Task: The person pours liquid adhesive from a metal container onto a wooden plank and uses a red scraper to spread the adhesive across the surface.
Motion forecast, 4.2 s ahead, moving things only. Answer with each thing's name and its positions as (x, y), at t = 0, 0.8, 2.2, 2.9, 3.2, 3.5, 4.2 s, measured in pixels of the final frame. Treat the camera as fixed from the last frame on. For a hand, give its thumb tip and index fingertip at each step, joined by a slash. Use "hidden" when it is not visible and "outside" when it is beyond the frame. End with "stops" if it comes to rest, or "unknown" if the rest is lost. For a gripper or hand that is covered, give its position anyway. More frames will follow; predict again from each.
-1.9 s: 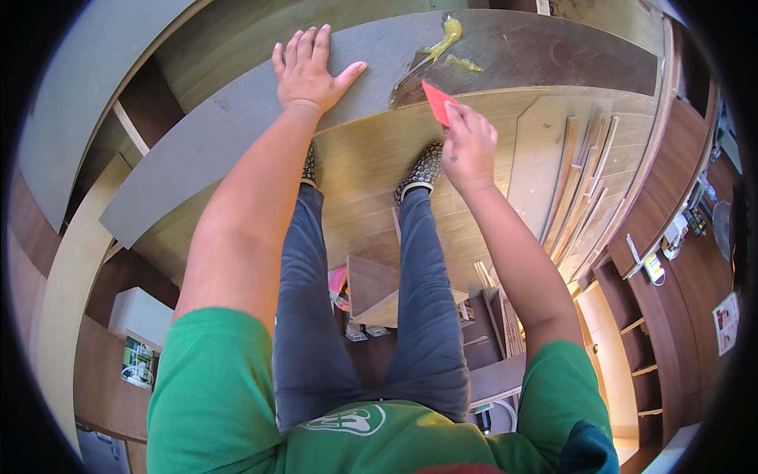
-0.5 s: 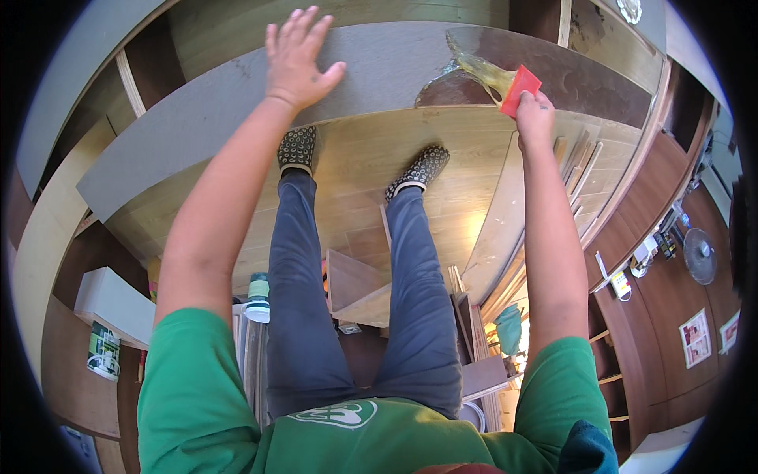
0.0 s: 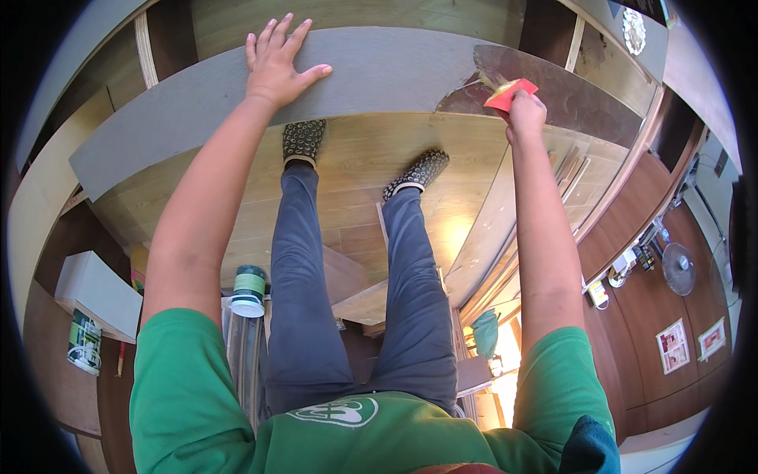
red plastic scraper: (510, 95) (492, 91) (511, 111) (380, 127) (481, 59) (436, 72) (418, 73)
right hand: (516, 90)/(511, 88) (499, 85)/(491, 84) (508, 124)/(510, 111) (402, 140)/(401, 122) (487, 75)/(484, 59) (450, 95)/(444, 75) (431, 98)/(429, 77)

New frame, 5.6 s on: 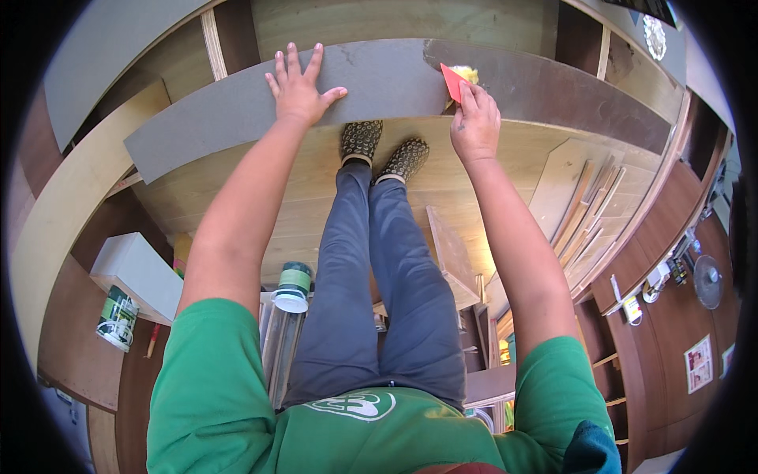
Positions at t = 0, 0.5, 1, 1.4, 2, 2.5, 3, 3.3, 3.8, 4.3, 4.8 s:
red plastic scraper: (455, 82) (476, 69) (413, 137) (439, 83) (463, 77) (421, 56) (432, 58) (401, 114) (403, 74) (428, 91) (367, 56)
right hand: (461, 105)/(462, 84) (485, 87)/(479, 71) (421, 152)/(418, 136) (449, 104)/(448, 87) (462, 76)/(459, 72) (418, 66)/(421, 54) (442, 74)/(439, 58) (417, 132)/(408, 113) (404, 99)/(405, 77) (428, 88)/(424, 85) (366, 57)/(365, 56)

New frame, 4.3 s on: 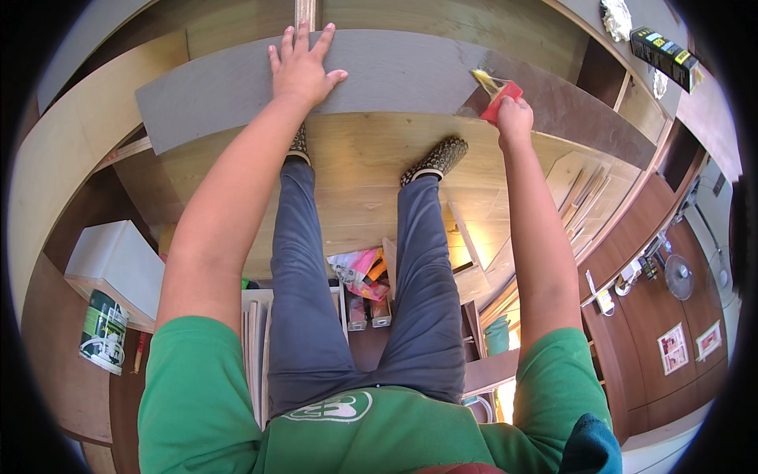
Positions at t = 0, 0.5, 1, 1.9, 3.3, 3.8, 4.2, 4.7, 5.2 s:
red plastic scraper: (502, 101) (471, 58) (481, 58) (465, 116) (433, 104) (451, 81) (375, 126) (405, 88) (465, 81)
right hand: (505, 98)/(497, 94) (474, 59)/(466, 57) (484, 71)/(484, 59) (457, 137)/(463, 111) (430, 124)/(432, 99) (454, 102)/(454, 85) (385, 148)/(381, 128) (406, 111)/(417, 91) (467, 73)/(461, 76)

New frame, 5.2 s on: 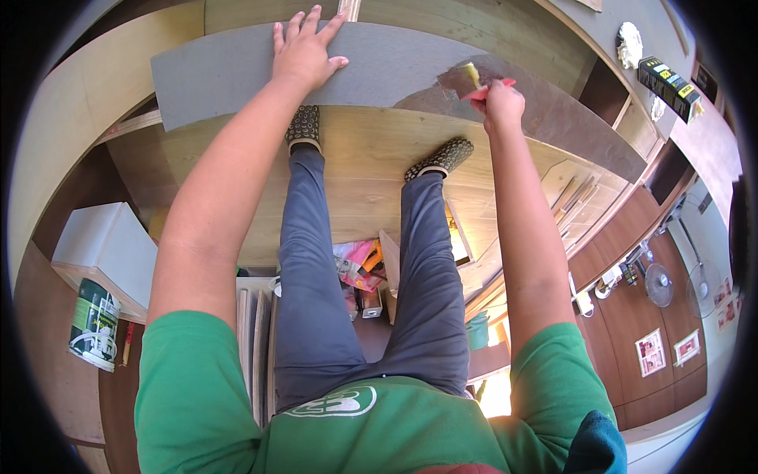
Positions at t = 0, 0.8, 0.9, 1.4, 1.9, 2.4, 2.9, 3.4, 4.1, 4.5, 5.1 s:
red plastic scraper: (489, 90) (470, 87) (464, 66) (454, 104) (417, 27) (403, 75) (440, 50) (446, 70) (442, 54) (403, 40) (388, 118)
right hand: (492, 83)/(486, 85) (470, 81)/(464, 81) (464, 59)/(457, 61) (457, 103)/(454, 103) (426, 19)/(418, 19) (393, 99)/(403, 75) (428, 60)/(429, 59) (447, 72)/(438, 66) (444, 55)/(438, 51) (403, 51)/(402, 46) (387, 139)/(386, 114)

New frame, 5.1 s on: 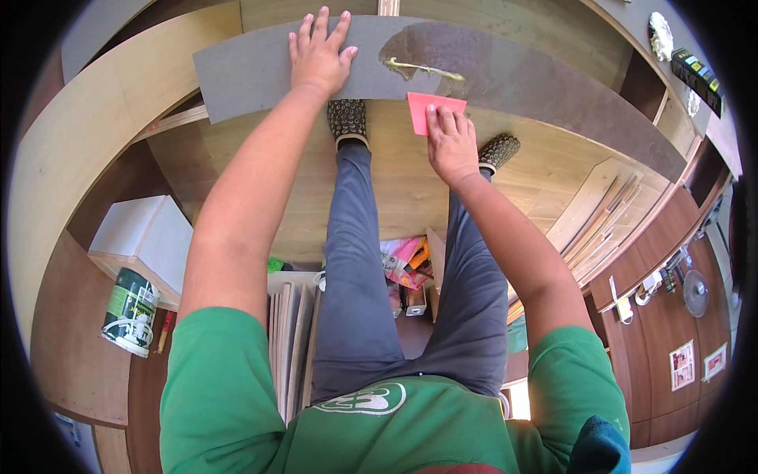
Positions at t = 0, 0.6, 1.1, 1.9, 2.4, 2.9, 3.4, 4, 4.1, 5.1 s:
red plastic scraper: (435, 113) (384, 78) (434, 106) (431, 96) (542, 89) (564, 101) (506, 62) (464, 102) (456, 102) (607, 120)
right hand: (435, 134)/(433, 109) (386, 106)/(390, 86) (433, 130)/(428, 102) (435, 117)/(435, 105) (545, 111)/(549, 93) (556, 106)/(555, 101) (507, 75)/(503, 64) (473, 123)/(468, 103) (463, 124)/(455, 104) (607, 137)/(604, 126)

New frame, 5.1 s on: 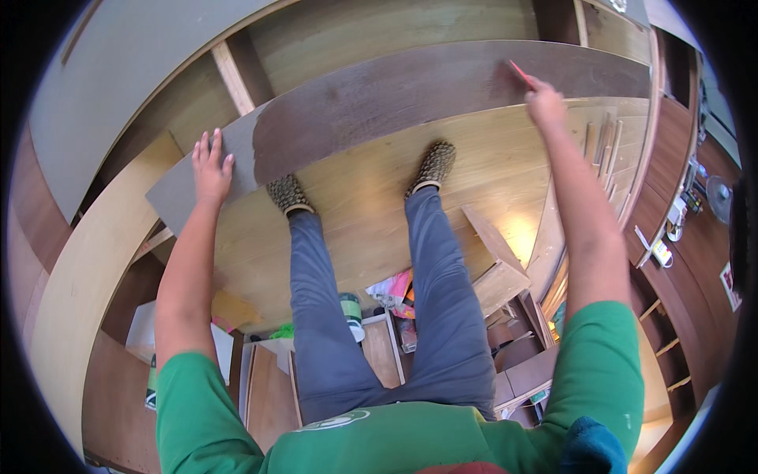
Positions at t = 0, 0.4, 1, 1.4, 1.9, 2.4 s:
red plastic scraper: (521, 75) (421, 167) (453, 219) (473, 222) (490, 228) (528, 267)
long gray laminate strip: (444, 81) (447, 79) (461, 80) (475, 78) (483, 72) (559, 92)
left hand: (227, 156)/(217, 130) (222, 158)/(210, 132) (241, 137)/(230, 133) (302, 108)/(287, 102) (315, 89)/(297, 84) (384, 291)/(396, 256)
right hand: (528, 94)/(522, 83) (432, 180)/(428, 171) (461, 231)/(456, 223) (479, 233)/(473, 225) (495, 239)/(490, 231) (530, 275)/(525, 273)

